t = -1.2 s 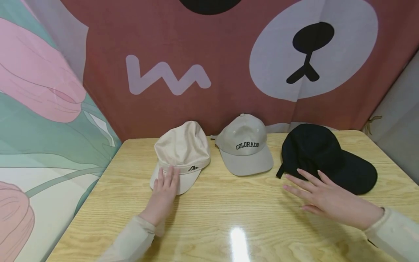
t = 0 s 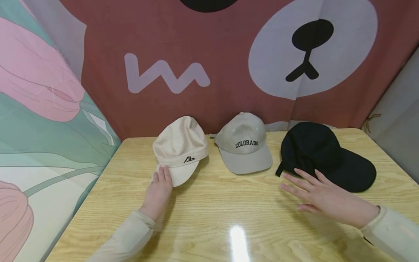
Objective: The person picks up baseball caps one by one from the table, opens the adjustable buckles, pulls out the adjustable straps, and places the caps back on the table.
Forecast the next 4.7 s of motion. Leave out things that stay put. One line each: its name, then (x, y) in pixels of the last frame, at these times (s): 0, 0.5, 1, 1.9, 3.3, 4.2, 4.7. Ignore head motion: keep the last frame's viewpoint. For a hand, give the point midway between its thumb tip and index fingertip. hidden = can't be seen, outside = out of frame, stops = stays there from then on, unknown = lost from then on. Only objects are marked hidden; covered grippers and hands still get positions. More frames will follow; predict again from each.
cream baseball cap: (180, 149) (177, 143) (184, 149) (195, 152) (211, 155) (221, 156) (225, 155)
left hand: (166, 173) (157, 172) (158, 175) (169, 182) (182, 191) (191, 195) (197, 197)
right hand: (289, 199) (290, 199) (288, 199) (283, 195) (268, 185) (258, 167) (259, 164)

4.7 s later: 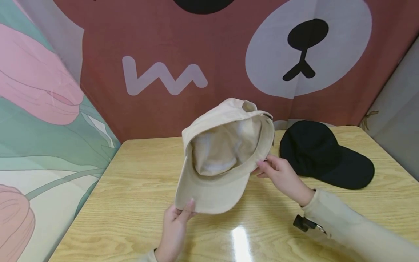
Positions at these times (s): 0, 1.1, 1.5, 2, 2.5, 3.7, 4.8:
cream baseball cap: (223, 155) (230, 165) (230, 171) (230, 173) (224, 168) (226, 168) (265, 159)
left hand: (196, 197) (211, 197) (214, 200) (211, 196) (210, 192) (227, 201) (220, 176)
right hand: (257, 163) (270, 155) (269, 150) (265, 147) (261, 150) (256, 146) (259, 150)

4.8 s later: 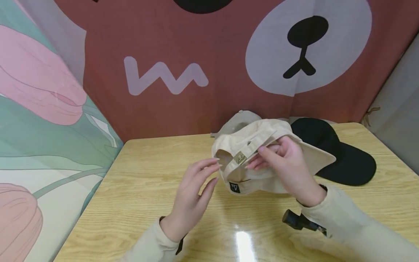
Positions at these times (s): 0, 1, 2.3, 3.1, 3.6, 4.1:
cream baseball cap: (265, 156) (264, 166) (241, 172) (231, 171) (235, 168) (235, 169)
left hand: (221, 173) (242, 184) (220, 145) (218, 131) (219, 126) (224, 127)
right hand: (259, 148) (252, 158) (245, 150) (231, 134) (239, 126) (245, 127)

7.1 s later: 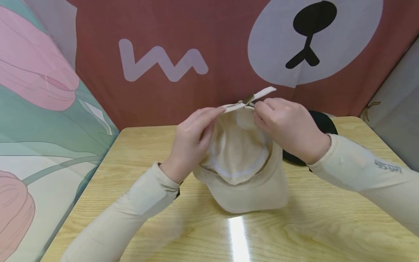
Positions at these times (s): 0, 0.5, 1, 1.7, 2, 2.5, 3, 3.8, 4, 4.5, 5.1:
cream baseball cap: (241, 159) (239, 158) (242, 156) (242, 155) (243, 155) (246, 153) (246, 150) (246, 143) (244, 144) (231, 147) (226, 144)
left hand: (222, 115) (222, 115) (221, 116) (220, 117) (219, 117) (212, 117) (207, 117) (208, 140) (207, 144) (194, 138) (185, 139)
right hand: (264, 113) (265, 113) (271, 113) (271, 113) (272, 112) (278, 111) (282, 109) (282, 104) (279, 105) (263, 122) (277, 130)

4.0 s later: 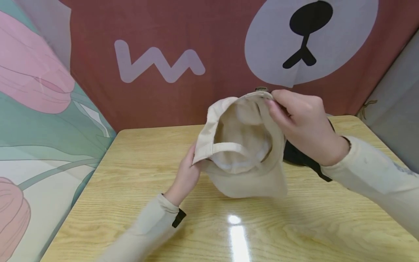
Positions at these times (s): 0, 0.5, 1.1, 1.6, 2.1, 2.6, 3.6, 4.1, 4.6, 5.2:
cream baseball cap: (242, 145) (229, 148) (224, 145) (222, 142) (219, 137) (215, 133) (174, 153) stops
left hand: (205, 146) (192, 140) (183, 140) (178, 139) (173, 138) (180, 141) (187, 178) stops
right hand: (277, 105) (261, 123) (274, 131) (274, 156) (268, 165) (268, 158) (216, 153) (198, 169) (201, 183) (238, 163)

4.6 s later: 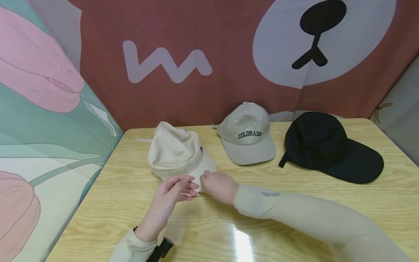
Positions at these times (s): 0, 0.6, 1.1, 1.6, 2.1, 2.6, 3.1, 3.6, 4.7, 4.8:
grey Colorado baseball cap: (247, 134) (247, 134) (247, 134) (246, 128) (242, 118) (246, 123) (250, 118) (247, 123) (230, 136) (229, 135)
left hand: (193, 180) (194, 180) (196, 181) (198, 181) (200, 181) (200, 180) (205, 179) (215, 174) (220, 162) (219, 163)
right hand: (206, 185) (244, 165) (251, 162) (255, 150) (269, 142) (278, 135) (281, 134) (278, 142) (263, 160) (263, 160)

